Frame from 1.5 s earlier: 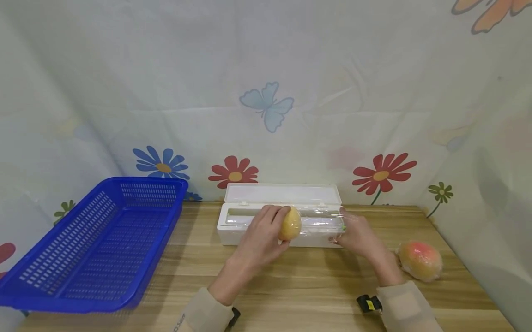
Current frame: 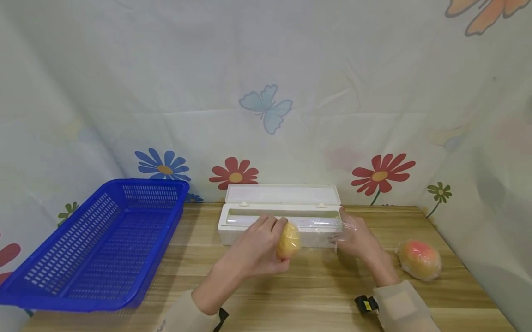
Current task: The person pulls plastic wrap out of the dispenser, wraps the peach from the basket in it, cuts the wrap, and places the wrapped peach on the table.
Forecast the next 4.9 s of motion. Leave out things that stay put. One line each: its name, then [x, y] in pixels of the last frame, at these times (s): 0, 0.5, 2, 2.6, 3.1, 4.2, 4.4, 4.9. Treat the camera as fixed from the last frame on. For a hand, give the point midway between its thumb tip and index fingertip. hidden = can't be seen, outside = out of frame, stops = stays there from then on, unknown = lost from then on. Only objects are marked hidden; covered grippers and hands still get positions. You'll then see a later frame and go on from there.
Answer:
yellow-pink peach: [287, 240] [288, 253] [290, 301] [291, 311] [290, 317] [286, 317] stops
clear plastic wrap sheet: [309, 233] [310, 249] [298, 273] [290, 267] [289, 265] stops
left hand: [290, 239] [293, 252] [296, 294] [300, 307] [299, 315] [297, 317] [296, 314] [294, 306]

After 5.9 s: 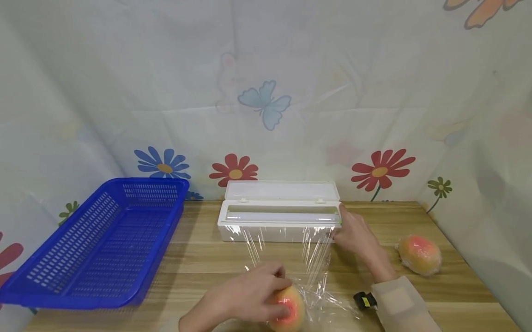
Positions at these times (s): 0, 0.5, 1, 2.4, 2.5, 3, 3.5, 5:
yellow-pink peach: [286, 307] [283, 301] [284, 298] [288, 307] [288, 309] [290, 319] [290, 320] [285, 299]
left hand: [288, 300] [289, 291] [291, 299] [294, 307] [294, 310] [295, 320] [293, 323] [292, 285]
right hand: [334, 216] [332, 216] [331, 217] [332, 216] [332, 217] [333, 217] [332, 215] [330, 247]

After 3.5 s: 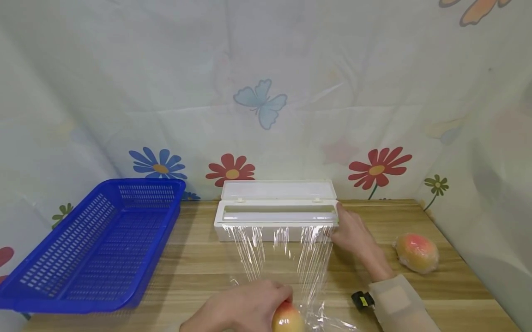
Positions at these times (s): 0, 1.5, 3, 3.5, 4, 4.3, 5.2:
yellow-pink peach: [288, 320] [282, 299] [280, 288] [279, 287] [281, 286] [281, 281] [280, 265]
clear plastic wrap sheet: [284, 264] [291, 266] [299, 270] [300, 270] [299, 270] [298, 265] [282, 252]
left hand: [291, 323] [289, 285] [288, 277] [283, 278] [287, 276] [285, 269] [280, 254]
right hand: [330, 214] [327, 246] [330, 287] [346, 286] [342, 284] [311, 272] [288, 265]

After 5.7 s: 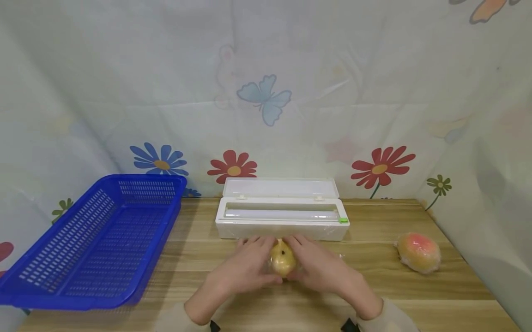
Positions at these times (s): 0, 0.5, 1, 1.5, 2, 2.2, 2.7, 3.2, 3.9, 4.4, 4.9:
clear plastic wrap sheet: [283, 251] [285, 253] [289, 257] [297, 261] [303, 261] stops
left hand: [284, 258] [285, 255] [286, 257] [287, 251] [296, 232] [303, 226] [321, 221] [336, 216] [347, 217] [342, 218] [340, 219]
right hand: [288, 255] [289, 254] [291, 257] [309, 234] [338, 217] stops

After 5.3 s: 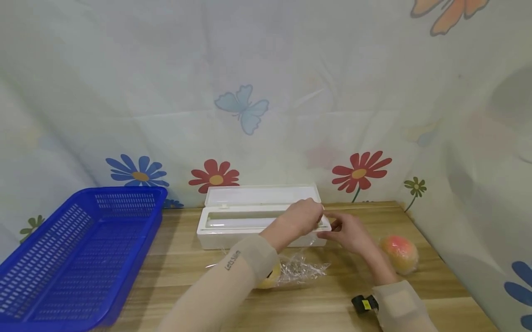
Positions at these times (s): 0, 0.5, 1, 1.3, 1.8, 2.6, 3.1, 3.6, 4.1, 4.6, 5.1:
yellow-pink peach: [269, 274] [269, 274] [269, 274] [269, 274] [269, 274] [269, 274] [269, 274] [264, 267] [262, 262] [264, 264] [265, 271]
clear plastic wrap sheet: [290, 269] [290, 269] [290, 269] [290, 269] [290, 269] [290, 269] [290, 269] [282, 268] [281, 263] [282, 264] [276, 271]
left hand: [316, 222] [291, 225] [268, 226] [247, 226] [235, 226] [208, 228] [228, 225] [269, 262] [267, 261] [269, 263] [271, 269]
right hand: [322, 222] [322, 222] [323, 221] [322, 221] [322, 221] [321, 221] [322, 221] [321, 223] [325, 227] [313, 220] [283, 268]

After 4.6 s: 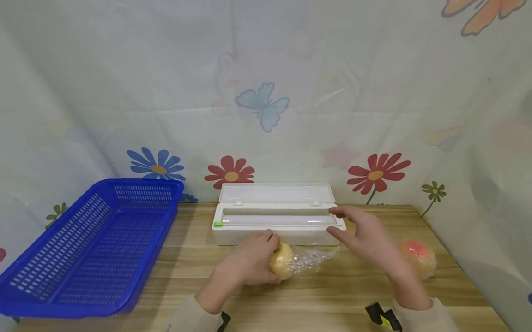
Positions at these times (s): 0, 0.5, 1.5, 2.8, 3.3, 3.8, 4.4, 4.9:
yellow-pink peach: [279, 261] [281, 268] [281, 264] [289, 245] [290, 237] [289, 237] [284, 240] [273, 225]
clear plastic wrap sheet: [300, 261] [295, 267] [283, 262] [299, 261] [293, 237] [294, 237] [291, 242] [285, 226]
left hand: [283, 261] [286, 266] [287, 253] [285, 241] [290, 230] [292, 233] [292, 239] [279, 218]
right hand: [329, 220] [298, 266] [287, 262] [294, 240] [296, 236] [297, 234] [294, 237] [301, 229]

